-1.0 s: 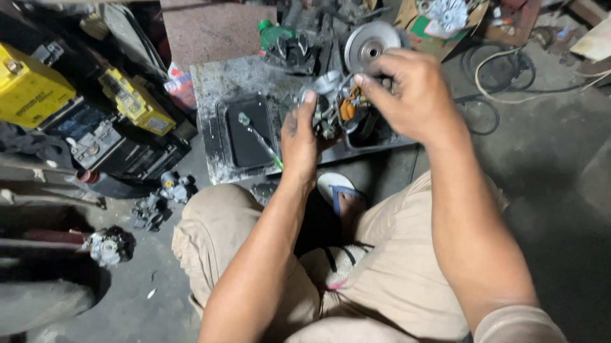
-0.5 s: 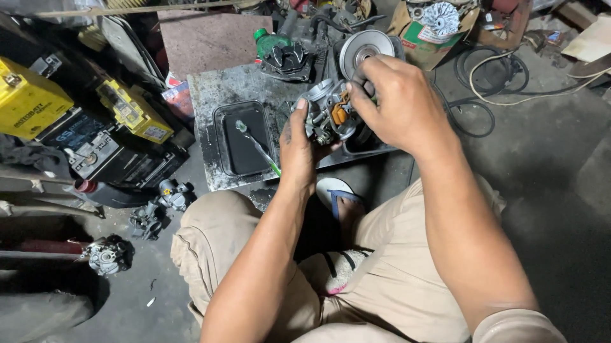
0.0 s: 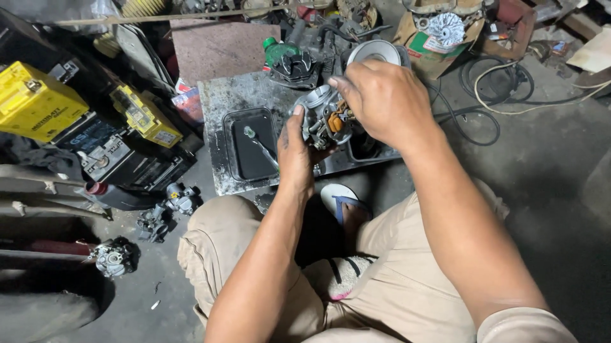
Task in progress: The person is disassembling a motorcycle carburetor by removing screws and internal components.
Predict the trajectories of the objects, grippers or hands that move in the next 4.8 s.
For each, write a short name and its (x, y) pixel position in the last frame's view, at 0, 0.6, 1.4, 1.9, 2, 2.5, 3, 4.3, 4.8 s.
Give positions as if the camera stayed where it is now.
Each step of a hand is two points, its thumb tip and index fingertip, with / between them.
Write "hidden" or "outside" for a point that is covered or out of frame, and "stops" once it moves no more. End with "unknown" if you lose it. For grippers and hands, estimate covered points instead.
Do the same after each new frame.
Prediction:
metal carburetor with orange floats: (325, 118) (317, 113) (268, 111) (246, 113) (246, 114) (250, 112) (252, 110) (259, 111) (260, 112)
screwdriver with American flag handle: hidden hidden hidden (346, 111) (346, 114) (346, 116) (357, 106) stops
left hand: (298, 108)/(311, 105) (290, 102)/(299, 104) (227, 104)/(264, 98) (228, 99)/(233, 106) (229, 100)/(233, 106) (230, 100)/(230, 106) (237, 108)/(221, 121) (246, 110)/(232, 123) (246, 112)/(234, 121)
right hand: (334, 81)/(362, 90) (352, 66)/(362, 80) (312, 156)/(322, 153) (351, 121)/(362, 105) (350, 125)/(362, 110) (354, 129)/(364, 108) (384, 111)/(403, 90) (412, 96)/(394, 92) (406, 94)/(387, 112)

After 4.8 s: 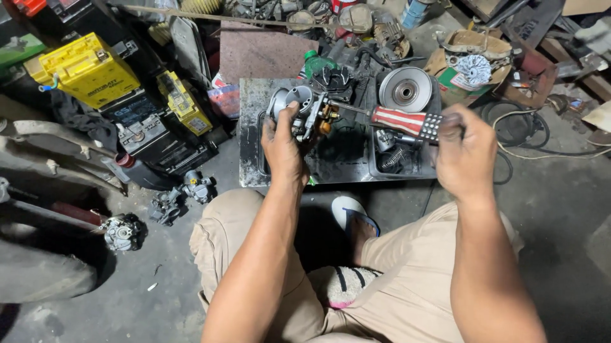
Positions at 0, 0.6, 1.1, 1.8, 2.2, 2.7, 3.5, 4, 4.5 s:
metal carburetor with orange floats: (301, 112) (300, 113) (301, 114) (300, 114) (303, 114) (299, 114) (307, 114) (318, 117) (323, 113)
screwdriver with American flag handle: (397, 119) (401, 122) (402, 118) (404, 119) (405, 120) (400, 118) (337, 148) (342, 157) (342, 157)
left hand: (292, 109)/(273, 118) (288, 110)/(273, 118) (289, 110)/(276, 116) (294, 108)/(268, 122) (301, 104)/(284, 112) (296, 105)/(268, 117) (279, 94)/(301, 102) (293, 95)/(316, 108) (297, 100)/(317, 103)
right hand: (449, 112)/(425, 128) (456, 113)/(431, 119) (455, 110)/(433, 124) (436, 120)/(435, 111) (437, 112)/(431, 117) (424, 126)/(421, 112) (341, 169)/(344, 163) (382, 138)/(396, 138) (382, 147)/(391, 141)

